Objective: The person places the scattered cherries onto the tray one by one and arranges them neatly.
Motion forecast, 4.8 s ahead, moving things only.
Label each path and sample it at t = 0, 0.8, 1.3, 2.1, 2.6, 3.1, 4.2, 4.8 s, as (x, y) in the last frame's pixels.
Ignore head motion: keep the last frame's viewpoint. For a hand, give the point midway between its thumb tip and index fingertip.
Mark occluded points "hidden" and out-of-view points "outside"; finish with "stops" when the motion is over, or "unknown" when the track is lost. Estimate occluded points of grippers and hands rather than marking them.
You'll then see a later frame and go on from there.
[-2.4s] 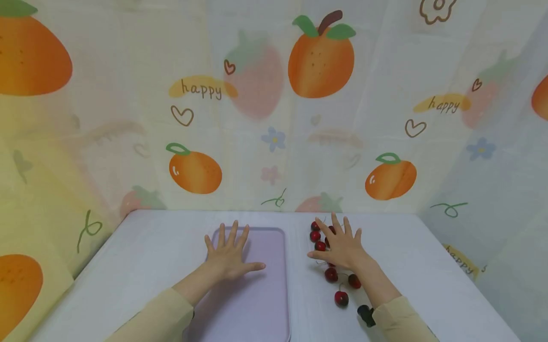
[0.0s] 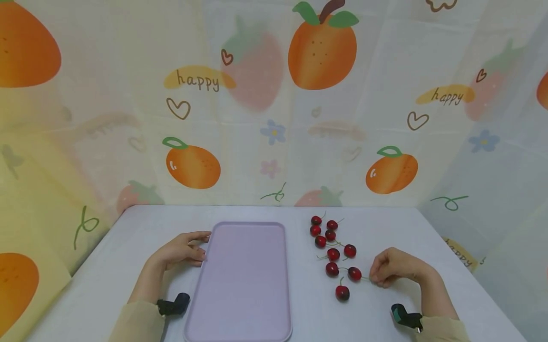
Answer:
red cherry with stem: (355, 275) (348, 267) (320, 249) (269, 239) (238, 230) (223, 228) stops
right hand: (364, 275) (360, 267) (332, 248) (280, 238) (249, 229) (233, 226) (234, 218) (265, 198)

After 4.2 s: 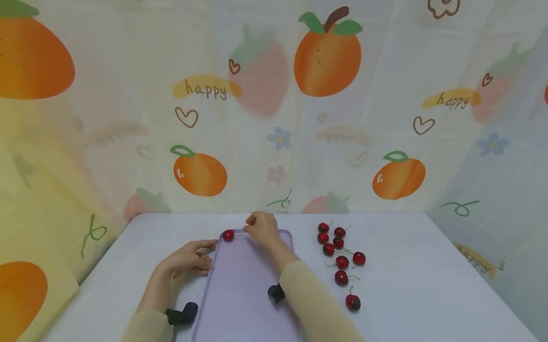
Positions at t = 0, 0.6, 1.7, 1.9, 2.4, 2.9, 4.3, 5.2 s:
red cherry with stem: (353, 302) (353, 302) (353, 302) (353, 302) (353, 302) (353, 300) (350, 298) (330, 280)
right hand: (241, 224) (272, 204) (348, 252) (348, 270) (348, 285) (351, 290) (353, 292) (336, 280)

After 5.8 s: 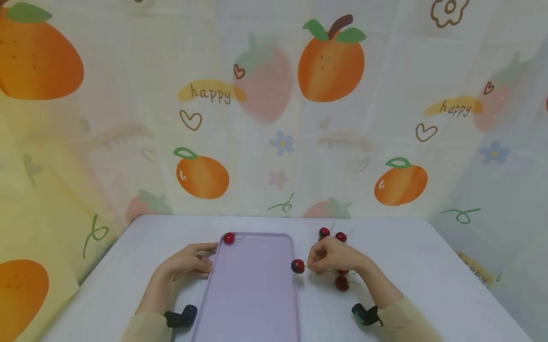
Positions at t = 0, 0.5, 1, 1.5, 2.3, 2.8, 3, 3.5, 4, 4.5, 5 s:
red cherry with stem: (298, 266) (271, 253) (250, 240) (230, 245) (226, 249) stops
right hand: (306, 268) (279, 255) (259, 243) (239, 246) (232, 251) (233, 251) (233, 251) (233, 250) (243, 238) (262, 226) (289, 225)

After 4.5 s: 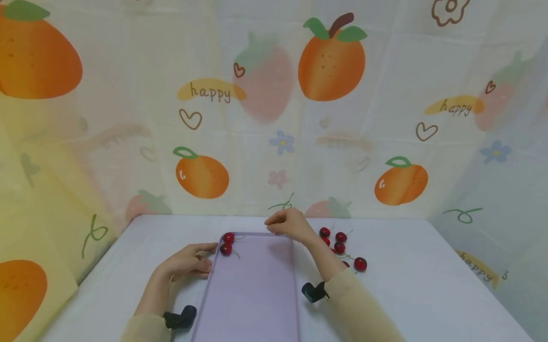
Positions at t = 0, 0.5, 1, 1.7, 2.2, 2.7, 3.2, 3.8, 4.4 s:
right hand: (262, 226) (289, 224) (323, 235) (348, 261) (349, 275) (350, 282) (350, 285) (350, 284) (348, 279)

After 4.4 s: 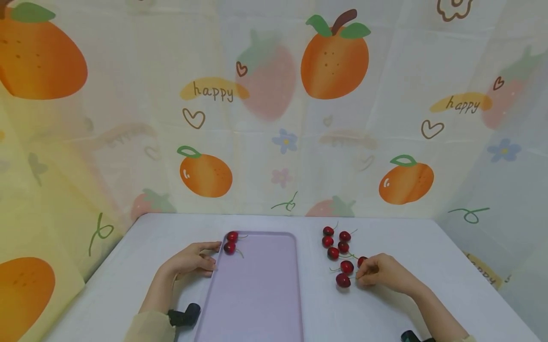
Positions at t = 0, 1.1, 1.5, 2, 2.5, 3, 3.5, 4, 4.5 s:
red cherry with stem: (342, 280) (311, 250) (292, 245) (266, 235) (244, 227) (228, 239) (225, 249) (225, 256) (225, 260)
right hand: (351, 279) (320, 254) (302, 248) (277, 239) (254, 232) (240, 242) (235, 251) (235, 257) (235, 261)

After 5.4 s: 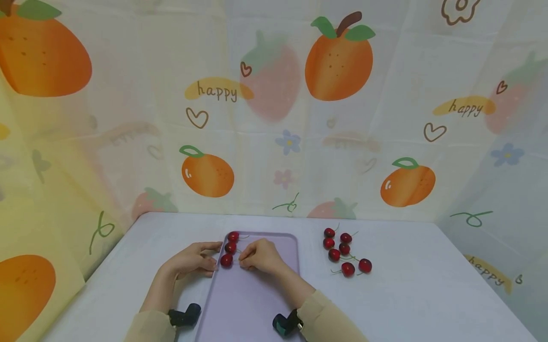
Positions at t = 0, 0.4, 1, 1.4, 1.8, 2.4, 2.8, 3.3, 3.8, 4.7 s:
right hand: (236, 261) (236, 259) (240, 250) (248, 242) (264, 236) (303, 239) (317, 250) (323, 257) (324, 264) (324, 270)

